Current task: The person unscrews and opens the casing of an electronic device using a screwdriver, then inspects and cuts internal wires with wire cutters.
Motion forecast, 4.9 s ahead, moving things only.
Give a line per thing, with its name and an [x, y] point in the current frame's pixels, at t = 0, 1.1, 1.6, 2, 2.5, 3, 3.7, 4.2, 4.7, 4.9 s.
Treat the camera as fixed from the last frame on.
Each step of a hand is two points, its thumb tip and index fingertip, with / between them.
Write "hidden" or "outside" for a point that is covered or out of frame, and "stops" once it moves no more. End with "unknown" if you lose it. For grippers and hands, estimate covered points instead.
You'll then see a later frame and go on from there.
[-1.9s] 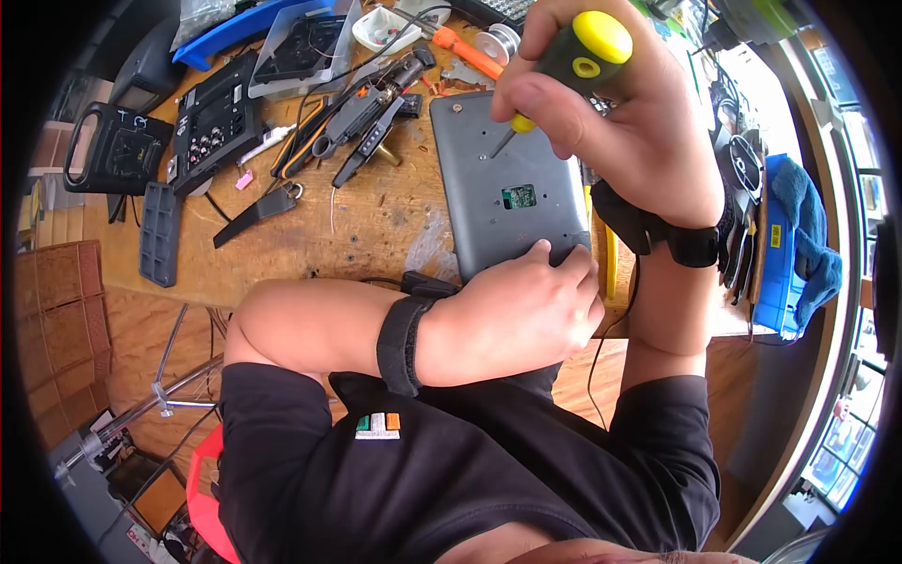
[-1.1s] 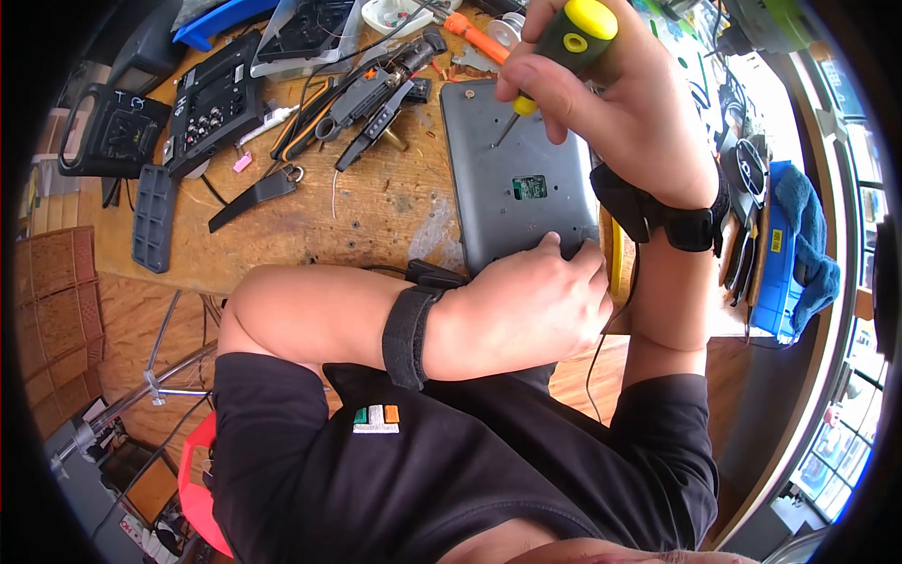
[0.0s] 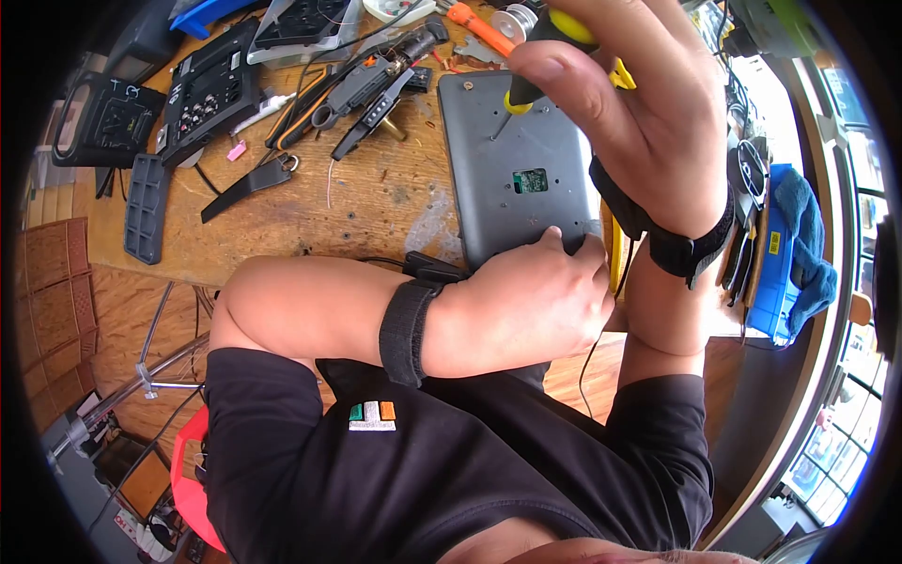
green and yellow screwdriver: [536, 76] [549, 61] [539, 69] [560, 68] [568, 47] [581, 51] [546, 60] [561, 63] [579, 72] [578, 68]
right hand: [523, 63]/outside [548, 46]/outside [534, 45]/outside [551, 45]/outside [552, 58]/[548, 5] [515, 73]/[549, 19] [520, 64]/outside [561, 46]/outside [542, 40]/[576, 7] [541, 13]/outside

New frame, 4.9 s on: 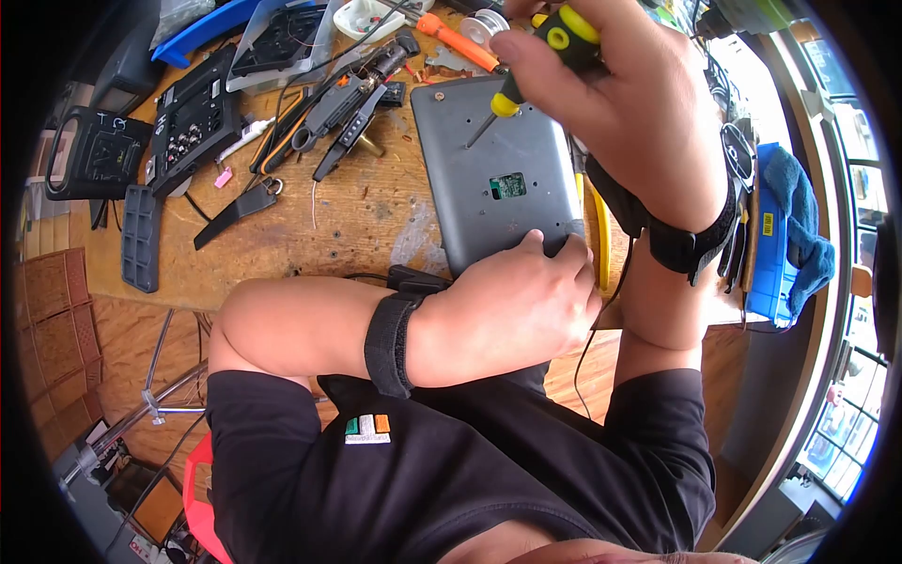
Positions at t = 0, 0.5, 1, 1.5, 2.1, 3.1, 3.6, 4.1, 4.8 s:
green and yellow screwdriver: [538, 68] [537, 74] [536, 77] [534, 80] [529, 67] [554, 76] [661, 166] [718, 237] [566, 274]
left hand: [557, 316]/[564, 284] [556, 317]/[563, 286] [557, 315]/[565, 284] [557, 318]/[565, 285] [559, 318]/[567, 285] [554, 329]/[568, 288] [492, 350]/[521, 306] [472, 305]/[445, 223] [439, 272]/[429, 213]
right hand: [495, 17]/outside [522, 56]/[538, 19] [525, 60]/[533, 20] [506, 78]/[525, 31] [522, 69]/[502, 0] [548, 84]/[546, 17] unknown

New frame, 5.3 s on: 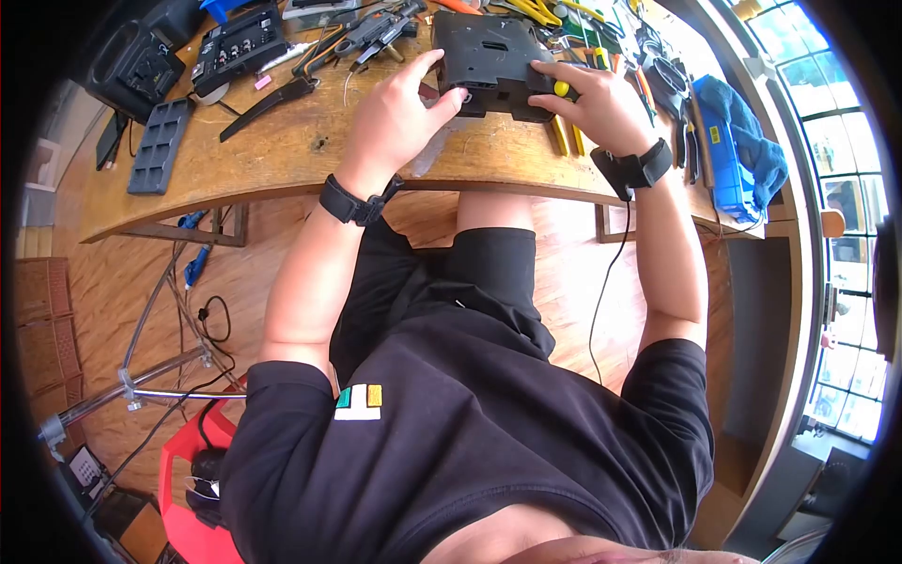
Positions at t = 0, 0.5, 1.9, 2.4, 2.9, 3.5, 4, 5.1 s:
green and yellow screwdriver: [561, 90] [556, 93] [461, 110] [453, 117] [464, 108] [500, 114] [503, 123] [501, 125]
gray electronic device: [493, 62] [489, 63] [478, 62] [477, 62] [472, 61] [480, 67] stops
left hand: [458, 94]/[441, 55] [449, 95]/[436, 57] [443, 135]/[424, 82] [437, 134]/[423, 82] [440, 130]/[422, 83] [458, 137]/[434, 80] [453, 132]/[437, 86] [443, 132]/[440, 108]
right hand: [532, 100]/[536, 65] [526, 101]/[531, 66] [455, 131]/[466, 82] [464, 117]/[460, 71] [467, 120]/[458, 66] [490, 126]/[469, 75] [491, 133]/[471, 82] [490, 137]/[469, 85]

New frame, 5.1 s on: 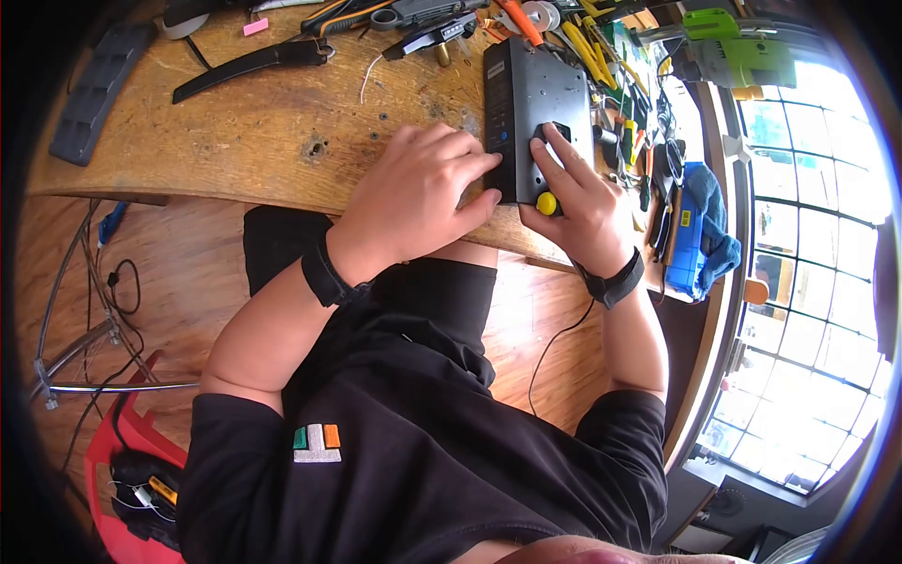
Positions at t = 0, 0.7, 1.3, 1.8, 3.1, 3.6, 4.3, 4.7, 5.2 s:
green and yellow screwdriver: [547, 203] [543, 205] [543, 206] [542, 205] [564, 192] [570, 190] [571, 167] [575, 159] [668, 96]
left hand: [488, 195]/[491, 160] [490, 201]/[488, 166] [488, 201]/[487, 171] [489, 189]/[486, 161] [484, 194]/[487, 163] [489, 192]/[485, 165] [489, 195]/[486, 168] [483, 201]/[487, 170] [480, 210]/[490, 180]
right hand: [524, 205]/[533, 145] [528, 205]/[531, 145] [521, 209]/[530, 147] [528, 204]/[530, 144] [542, 182]/[549, 147] [550, 180]/[554, 148] [555, 157]/[554, 133] [554, 152]/[553, 133] [604, 117]/[621, 67]

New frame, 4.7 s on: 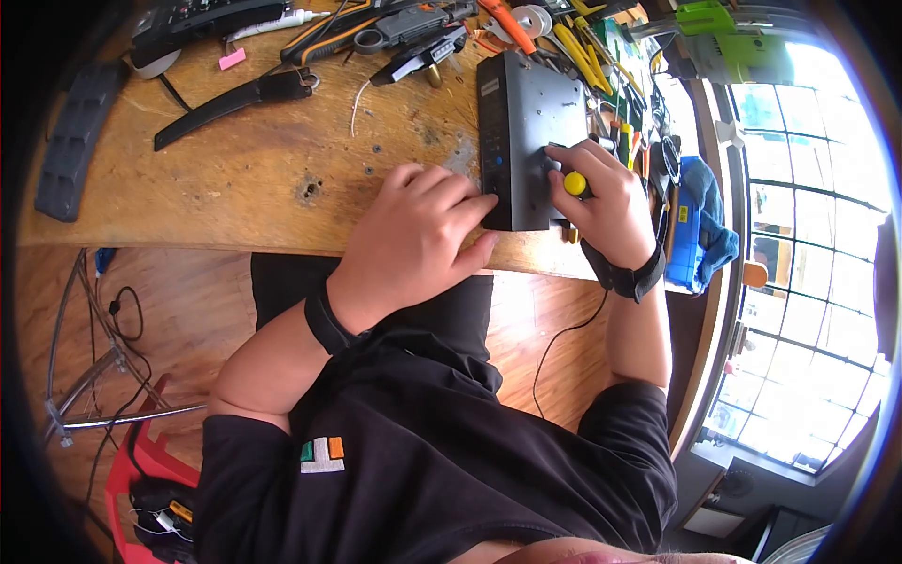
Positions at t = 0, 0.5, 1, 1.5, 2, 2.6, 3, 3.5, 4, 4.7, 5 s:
green and yellow screwdriver: [575, 183] [679, 139] [823, 146] [790, 240] [750, 176] [774, 174] [741, 124] [722, 117] [718, 91] [645, 49] [645, 46]
left hand: [485, 234]/[487, 202] [483, 244]/[491, 213] [487, 246]/[495, 214] [490, 238]/[499, 215] [543, 230]/[561, 211] [558, 97]/[562, 73] [527, 80]/[542, 58] [525, 71]/[537, 63] [535, 68]/[534, 61] [528, 77]/[533, 55] [521, 81]/[531, 54]
right hand: [554, 176]/[552, 156] [611, 164]/[628, 102] [700, 210]/[708, 99] [696, 212]/[734, 158] [729, 179]/[735, 144] [784, 160]/[776, 146] [764, 114]/[752, 99] [753, 117]/[723, 91] [728, 75]/[720, 68] [628, 39]/[647, 30] [621, 38]/[644, 21]

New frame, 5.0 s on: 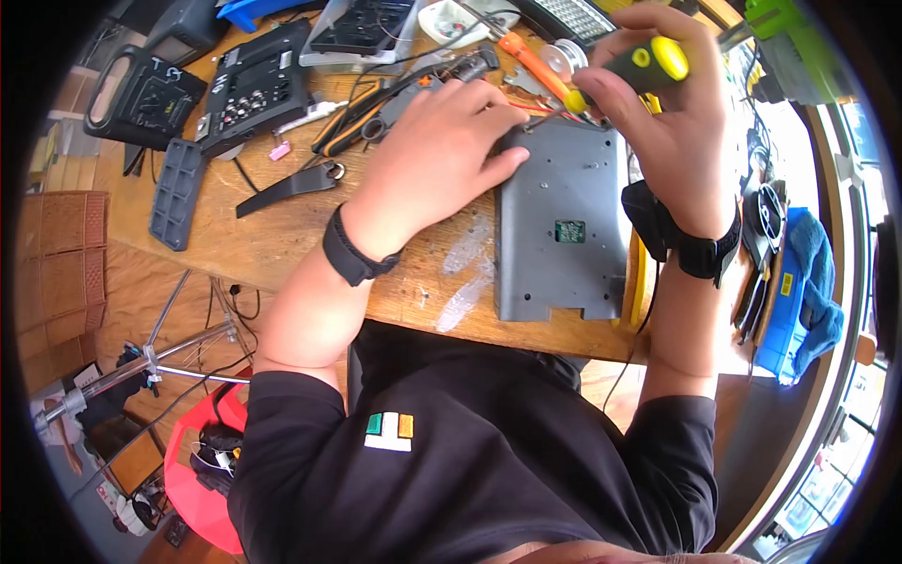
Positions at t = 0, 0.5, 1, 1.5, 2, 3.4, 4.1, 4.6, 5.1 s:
green and yellow screwdriver: [617, 79] [576, 62] [593, 60] [611, 73] [591, 79] [618, 105] [524, 75] [587, 74] [591, 76]
right hand: [575, 81]/[605, 39] [547, 71]/[602, 68] [597, 65]/outside [577, 60]/outside [577, 76]/outside [653, 80]/[647, 53] [530, 81]/[505, 46] [572, 42]/[581, 6] [564, 47]/[583, 17]

